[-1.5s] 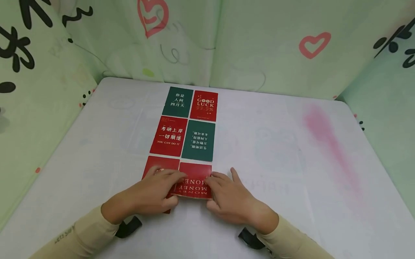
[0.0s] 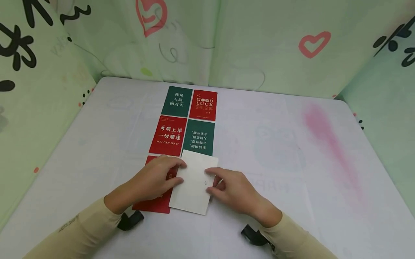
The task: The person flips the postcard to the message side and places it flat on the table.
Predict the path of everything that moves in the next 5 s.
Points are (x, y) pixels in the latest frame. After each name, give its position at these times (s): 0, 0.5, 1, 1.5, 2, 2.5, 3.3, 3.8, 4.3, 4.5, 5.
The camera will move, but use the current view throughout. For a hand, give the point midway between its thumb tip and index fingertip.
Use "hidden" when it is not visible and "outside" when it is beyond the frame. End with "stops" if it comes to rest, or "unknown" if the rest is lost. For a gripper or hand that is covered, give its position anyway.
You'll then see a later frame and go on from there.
green postcard with small text: (199, 139) (199, 139) (199, 139) (199, 139) (199, 139) (199, 139) (200, 139) (200, 137) (201, 137) (203, 138) (206, 124)
left hand: (190, 176) (190, 178) (190, 181) (190, 182) (193, 174) (198, 145) (200, 148) (201, 143) (198, 140) (198, 134) (196, 116)
right hand: (212, 180) (211, 179) (210, 181) (211, 181) (212, 173) (213, 146) (211, 145) (214, 143) (220, 142) (222, 140) (227, 126)

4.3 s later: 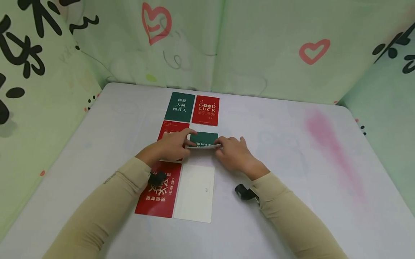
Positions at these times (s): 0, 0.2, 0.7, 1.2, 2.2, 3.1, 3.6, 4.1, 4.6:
green postcard with small text: (204, 142) (205, 142) (208, 128) (205, 135) (202, 143) stops
left hand: (200, 144) (200, 138) (198, 121) (202, 130) (199, 141) (199, 142) (200, 143) (204, 115) (205, 117)
right hand: (222, 146) (224, 144) (229, 130) (222, 135) unknown

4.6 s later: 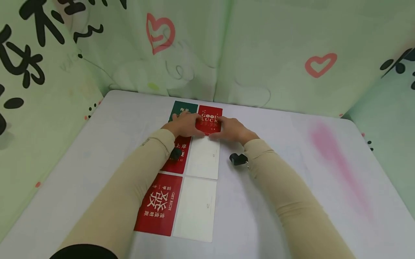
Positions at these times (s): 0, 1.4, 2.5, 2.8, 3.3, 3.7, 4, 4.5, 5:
red GOOD LUCK postcard: (209, 120) (210, 118) (215, 110) (216, 108) (212, 112) (211, 116) (210, 118) (210, 119) (209, 121)
left hand: (208, 127) (209, 123) (205, 106) (210, 107) (210, 115) (209, 119) (208, 121) stops
right hand: (219, 127) (222, 125) (234, 111) (232, 108) (227, 116) (225, 121) stops

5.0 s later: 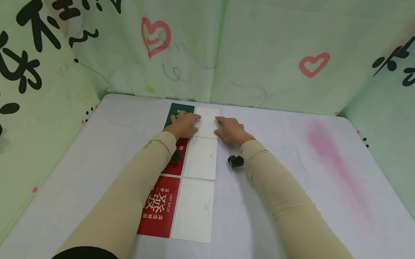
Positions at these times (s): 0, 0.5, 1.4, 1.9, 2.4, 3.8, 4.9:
red GET RICH postcard: (158, 205) (158, 205) (158, 205) (158, 205) (157, 204) (152, 187) (153, 195)
right hand: (221, 124) (220, 125) (219, 139) (194, 185) (169, 216) (172, 185) (172, 188)

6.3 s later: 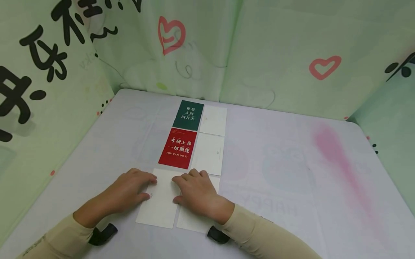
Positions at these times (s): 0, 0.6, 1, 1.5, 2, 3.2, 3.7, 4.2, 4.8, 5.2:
red YOU CAN DO IT postcard: (178, 147) (178, 147) (178, 147) (178, 147) (178, 148) (177, 140) (177, 130) (177, 132) (178, 140) (178, 144)
left hand: (160, 188) (161, 188) (162, 188) (169, 156) (180, 154) (173, 144) (168, 121) (173, 128) (176, 137) (177, 142)
right hand: (181, 189) (181, 189) (182, 188) (192, 159) (189, 156) (196, 140) (199, 130) (195, 132) (195, 138) (194, 143)

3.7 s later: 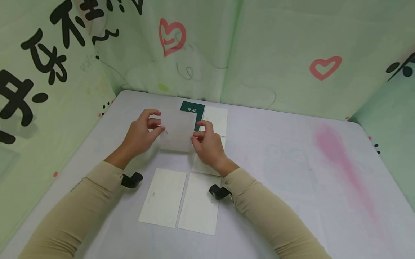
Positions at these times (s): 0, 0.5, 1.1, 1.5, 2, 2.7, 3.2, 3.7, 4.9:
red YOU CAN DO IT postcard: (178, 131) (179, 133) (179, 140) (179, 145) (179, 147) stops
left hand: (169, 122) (174, 129) (177, 138) (178, 142) (178, 146) (178, 146) (178, 144) (187, 119) (187, 115)
right hand: (200, 131) (196, 133) (196, 139) (196, 143) (195, 147) (195, 147) (195, 147) (201, 124) (202, 118)

